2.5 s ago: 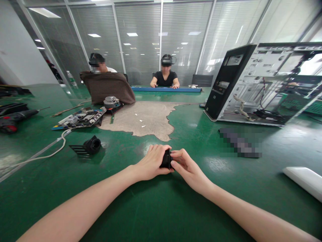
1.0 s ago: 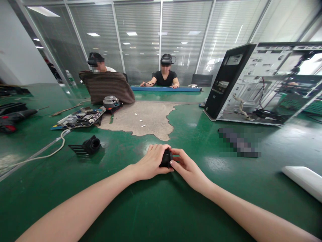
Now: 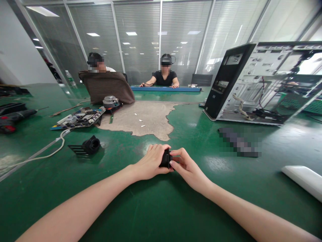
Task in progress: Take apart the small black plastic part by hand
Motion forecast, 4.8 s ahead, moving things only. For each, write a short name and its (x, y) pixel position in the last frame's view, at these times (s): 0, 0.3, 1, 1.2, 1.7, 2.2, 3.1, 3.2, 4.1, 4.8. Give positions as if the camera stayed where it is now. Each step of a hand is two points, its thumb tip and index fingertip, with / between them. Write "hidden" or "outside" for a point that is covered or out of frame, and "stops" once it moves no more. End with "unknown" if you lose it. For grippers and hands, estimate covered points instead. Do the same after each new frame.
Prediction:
right hand: (178, 162)/(178, 157) (177, 163)/(175, 154) (177, 162)/(177, 158) (178, 162)/(177, 157) (178, 162)/(179, 158) (177, 164)/(176, 155) (178, 162)/(176, 154) (177, 162)/(175, 151) (178, 163)/(177, 157) (176, 162)/(178, 155)

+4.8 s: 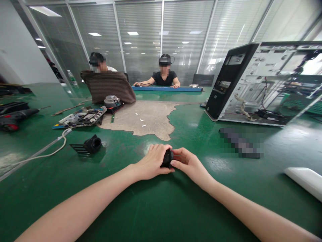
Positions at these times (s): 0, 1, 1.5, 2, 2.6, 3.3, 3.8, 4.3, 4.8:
black plastic housing with square plate: (168, 159) (152, 162) (67, 167) stops
black plastic housing with prongs: (92, 145) (92, 145) (92, 145) (90, 144) (172, 156) (167, 153) (168, 155) stops
left hand: (179, 171)/(178, 150) (162, 168)/(165, 160) (83, 168)/(92, 159) (105, 146)/(109, 134) (186, 167)/(184, 146) (178, 163)/(178, 143) (178, 167)/(177, 145) (179, 171)/(177, 145) (179, 172)/(180, 147)
right hand: (177, 162)/(179, 155) (178, 161)/(178, 159) (178, 164)/(176, 162) (177, 164)/(176, 162) (182, 157)/(179, 150) (179, 160)/(178, 151) (181, 159)/(178, 151) (180, 162)/(179, 154) (180, 163)/(178, 153)

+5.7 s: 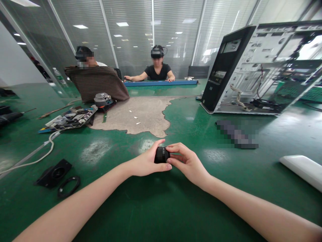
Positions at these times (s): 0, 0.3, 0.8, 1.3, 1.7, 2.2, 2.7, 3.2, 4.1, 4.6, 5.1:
left hand: (177, 168)/(173, 140) (176, 169)/(171, 139) (178, 176)/(173, 141) (178, 172)/(171, 140) (178, 169)/(175, 147) (176, 169)/(174, 149) (176, 169)/(173, 150) (174, 168)/(174, 145) stops

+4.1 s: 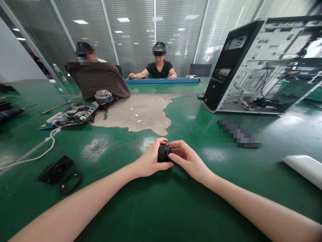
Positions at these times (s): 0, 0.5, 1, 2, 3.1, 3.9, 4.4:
right hand: (176, 154)/(174, 147) (176, 154)/(175, 150) (176, 158)/(176, 149) (178, 156)/(178, 152) stops

